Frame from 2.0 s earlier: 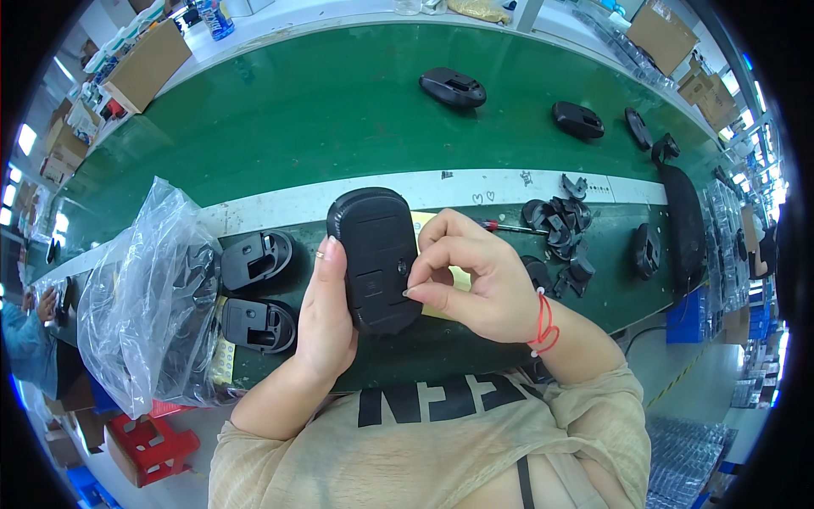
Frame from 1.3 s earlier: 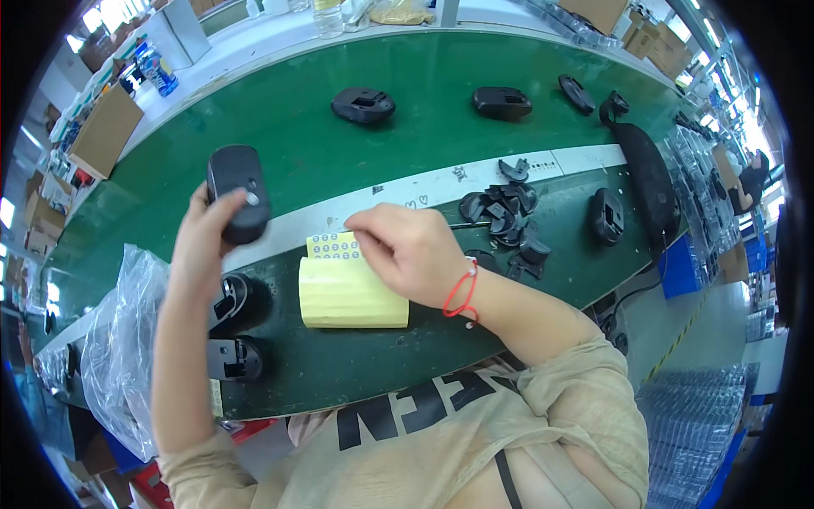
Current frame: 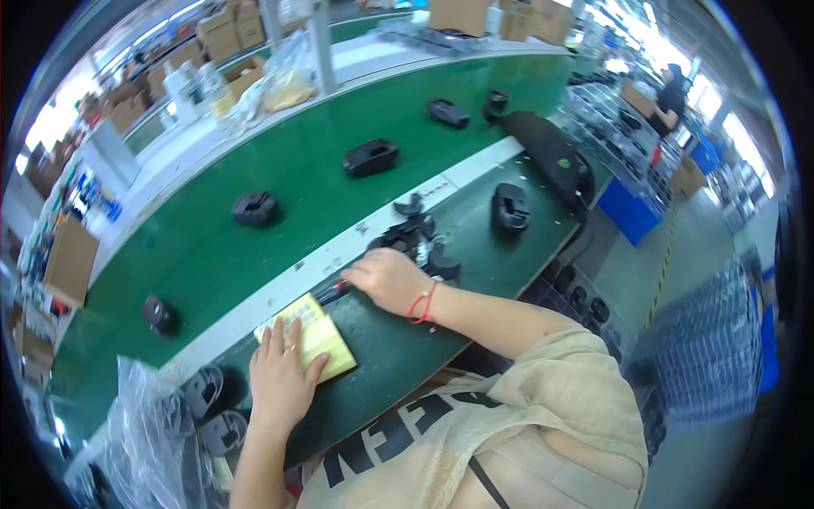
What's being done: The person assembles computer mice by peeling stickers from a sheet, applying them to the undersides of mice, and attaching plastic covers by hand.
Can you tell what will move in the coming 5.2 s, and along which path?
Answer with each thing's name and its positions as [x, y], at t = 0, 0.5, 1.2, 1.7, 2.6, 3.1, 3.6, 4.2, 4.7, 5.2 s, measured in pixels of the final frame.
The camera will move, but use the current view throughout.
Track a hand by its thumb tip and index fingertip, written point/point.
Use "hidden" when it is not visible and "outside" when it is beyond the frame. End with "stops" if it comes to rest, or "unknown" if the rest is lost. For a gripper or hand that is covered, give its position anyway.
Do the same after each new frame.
black computer mouse: [256, 209] [256, 209] [231, 223] [190, 321] [216, 352] [243, 352] [256, 350] [259, 346] [240, 342] [210, 363]
red-handled screwdriver: [338, 290] [413, 195] [462, 209] stops
yellow sticker sheet: [313, 340] [317, 340] [301, 344] [276, 360] stops
black plastic battery cover: hidden hidden hidden hidden [301, 299] [308, 329] [323, 346] [323, 344] [304, 339] [305, 337]
left hand: [322, 357]/[291, 322] [323, 358]/[294, 325] [330, 356]/[296, 322] [216, 338]/[235, 312] [286, 366]/[227, 312] [314, 384]/[248, 327] [325, 395]/[245, 330] [324, 382]/[248, 348] [297, 367]/[239, 334] [270, 340]/[238, 315]
right hand: [363, 284]/[351, 278] [440, 211]/[426, 203] [272, 234]/[250, 211] [258, 330]/[222, 300] [310, 303]/[313, 288] [309, 343]/[305, 328] [318, 377]/[287, 338] [306, 374]/[300, 338] [302, 343]/[277, 325] [310, 339]/[287, 317]

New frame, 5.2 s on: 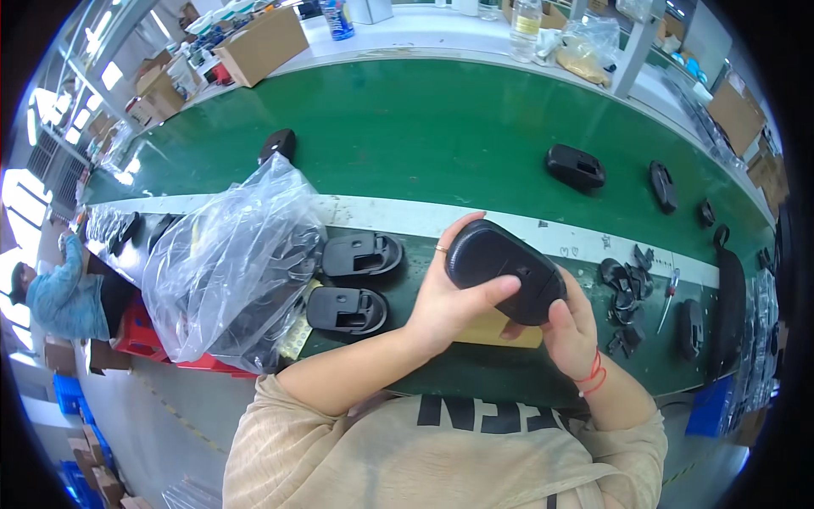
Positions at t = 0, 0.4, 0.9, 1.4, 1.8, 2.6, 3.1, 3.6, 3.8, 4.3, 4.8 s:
black computer mouse: [505, 271] [431, 238] [452, 231] [442, 226] [462, 247] [449, 237] [472, 252] [497, 251] [497, 257] [503, 264] [419, 172]
black plastic battery cover: [539, 299] [403, 212] [421, 201] [429, 191] [451, 294] [443, 283] [462, 302] hidden hidden hidden hidden
small round sticker: hidden hidden hidden hidden [509, 258] [502, 233] [496, 279] hidden hidden hidden [431, 185]
left hand: [512, 277]/[478, 221] [398, 213]/[429, 209] [428, 213]/[449, 211] [413, 204]/[446, 197] [437, 228]/[452, 215] [412, 214]/[445, 210] [441, 239]/[458, 222] [484, 280]/[489, 230] [480, 284]/[481, 235] [485, 286]/[492, 242] [402, 142]/[426, 152]
right hand: [548, 307]/[528, 264] [520, 246]/[519, 234] [486, 256]/[486, 254] [491, 267]/[493, 258] [510, 273]/[511, 271] [506, 241]/[509, 235] [496, 288]/[502, 271] [524, 253]/[507, 213] [528, 263]/[502, 217] [531, 252]/[496, 229] [482, 249]/[480, 237]

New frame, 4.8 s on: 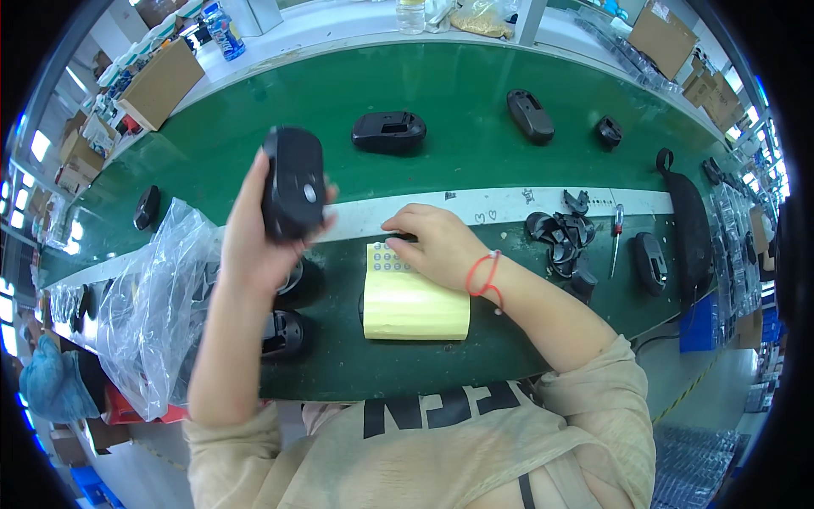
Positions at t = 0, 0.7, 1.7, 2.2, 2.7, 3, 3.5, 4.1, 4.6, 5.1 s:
black computer mouse: [294, 183] [227, 167] stops
black computer mouse: [388, 132] [388, 132] [346, 256] [356, 264] [372, 262] [365, 273] [371, 278] [391, 271] [354, 266] [378, 258]
yellow sticker sheet: [416, 296] [419, 304] [431, 321] stops
black plastic battery cover: hidden hidden hidden hidden hidden hidden hidden [561, 225] [540, 231] [497, 213]
small round sticker: [309, 192] [260, 157] [260, 157] [260, 157] [260, 157] [260, 157] [260, 157] hidden hidden hidden
small round sticker: hidden hidden [394, 259] [393, 295] hidden hidden hidden hidden [340, 272] [382, 256]
left hand: [272, 157]/[306, 157] [344, 136]/[308, 128] [292, 250]/[346, 216] [327, 264]/[349, 232] [404, 283]/[369, 224] [392, 279]/[349, 232] [393, 282]/[360, 244] [372, 281]/[324, 228] [281, 240]/[337, 216] [324, 254]/[346, 221]
right hand: [390, 240]/[389, 227] [394, 265]/[397, 260] [410, 267]/[406, 244] [403, 294]/[403, 284] [404, 263]/[391, 197] [403, 275]/[380, 212] [403, 265]/[376, 231] [395, 285]/[367, 214] [542, 242]/[543, 222] [505, 248]/[497, 208]

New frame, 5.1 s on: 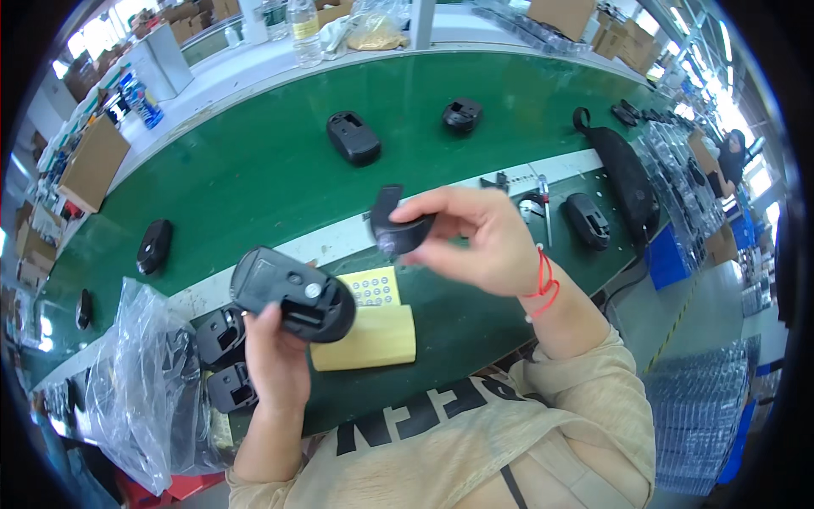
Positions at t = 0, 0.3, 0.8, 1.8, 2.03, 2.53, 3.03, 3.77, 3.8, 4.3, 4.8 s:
black computer mouse: [293, 295] [293, 290] [323, 294] [324, 328] [295, 285] [206, 222] [159, 254] stops
black computer mouse: [354, 137] [354, 137] [354, 137] [354, 137] [354, 137] [354, 137] [306, 148] [282, 255] [284, 279] [305, 291] [296, 298]
black plastic battery cover: [398, 225] [362, 305] [375, 301] [369, 336] [354, 290] hidden hidden hidden hidden hidden hidden
small round sticker: [313, 290] [333, 281] [365, 297] [355, 325] [339, 277] hidden hidden hidden hidden hidden hidden
small round sticker: hidden hidden hidden hidden hidden hidden hidden [336, 180] [327, 174] [327, 208] [338, 315]
left hand: [260, 302]/[275, 267] [299, 314]/[282, 278] [331, 329]/[287, 281] [303, 325]/[274, 285] [279, 265]/[264, 246] [195, 219]/[174, 206] [321, 147]/[282, 148] [277, 268]/[249, 224] [283, 283]/[254, 237] [290, 285]/[320, 271] [284, 292]/[303, 272]
right hand: [415, 255]/[399, 220] [369, 329]/[353, 280] [354, 325]/[334, 278] [373, 342]/[331, 302] [375, 278]/[351, 252] [373, 283]/[363, 276] [340, 287]/[336, 280] [343, 210]/[336, 194] [344, 203]/[335, 180] [348, 272]/[338, 206] [347, 313]/[348, 305]

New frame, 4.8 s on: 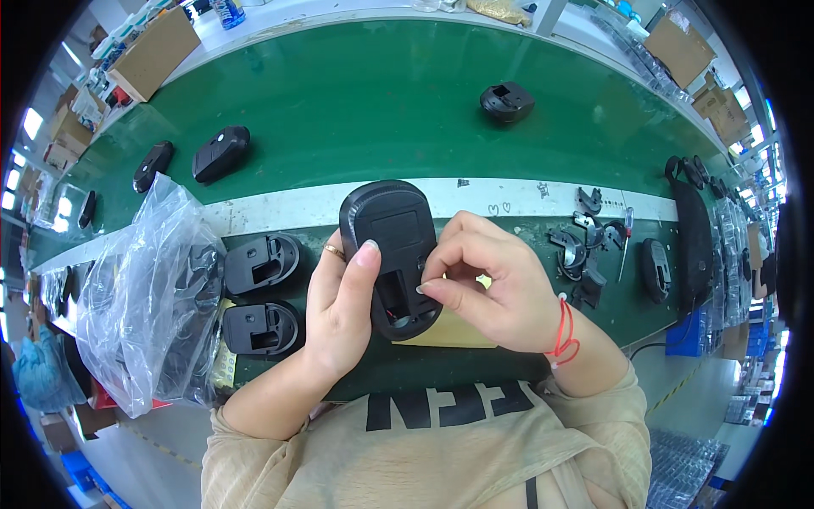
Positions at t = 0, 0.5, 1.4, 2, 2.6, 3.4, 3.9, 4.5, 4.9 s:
black computer mouse: [390, 260] [421, 250] [470, 262] [421, 246] [457, 275] [503, 266] [473, 279] [459, 288] [333, 151]
black plastic battery cover: hidden hidden [585, 244] [562, 250] [518, 250] [491, 281] [482, 290] [466, 307] [361, 151]
small round sticker: [421, 289] hidden hidden [381, 241] [424, 233] [460, 275] [445, 289] [430, 303] [333, 135]
left hand: [364, 242]/[387, 224] [421, 276]/[394, 202] [406, 276]/[405, 230] [291, 230]/[372, 202] [415, 308]/[346, 190] [446, 346]/[384, 212] [441, 334]/[389, 242] [404, 292]/[367, 251] [288, 149]/[280, 125]
right hand: [432, 289]/[436, 280] [453, 219]/[452, 160] [467, 241]/[427, 199] [566, 273]/[573, 252] [535, 256]/[531, 228] [463, 298]/[463, 242] [448, 315]/[444, 259] [463, 314]/[428, 261] [477, 235]/[476, 220]

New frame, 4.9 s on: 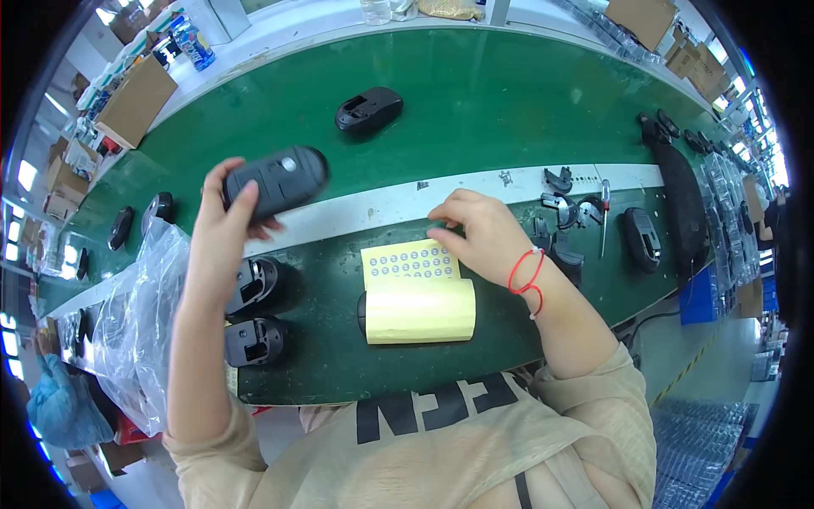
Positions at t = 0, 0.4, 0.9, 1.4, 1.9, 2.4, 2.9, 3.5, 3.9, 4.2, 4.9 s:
black computer mouse: [276, 182] [234, 168] [193, 199] stops
yellow sticker sheet: [416, 293] [413, 293] [413, 291] [415, 290] [423, 287] [426, 286] [431, 285] stops
left hand: [249, 184]/[243, 163] [240, 168]/[227, 140] [393, 275]/[368, 226] [381, 270]/[361, 226] [379, 262]/[367, 226] [387, 260]/[375, 228] [387, 261]/[363, 216] [390, 257]/[378, 226] [374, 253]/[361, 220] [374, 257]/[367, 219] [380, 254]/[359, 212]
right hand: [439, 233]/[438, 219] [438, 249]/[427, 229] [435, 247]/[422, 223] [430, 254]/[413, 225] [422, 250]/[426, 248] [416, 238]/[421, 247] [419, 245]/[425, 249] [420, 246]/[423, 250] [418, 234]/[430, 249] [419, 240]/[431, 250] [418, 242]/[425, 249]

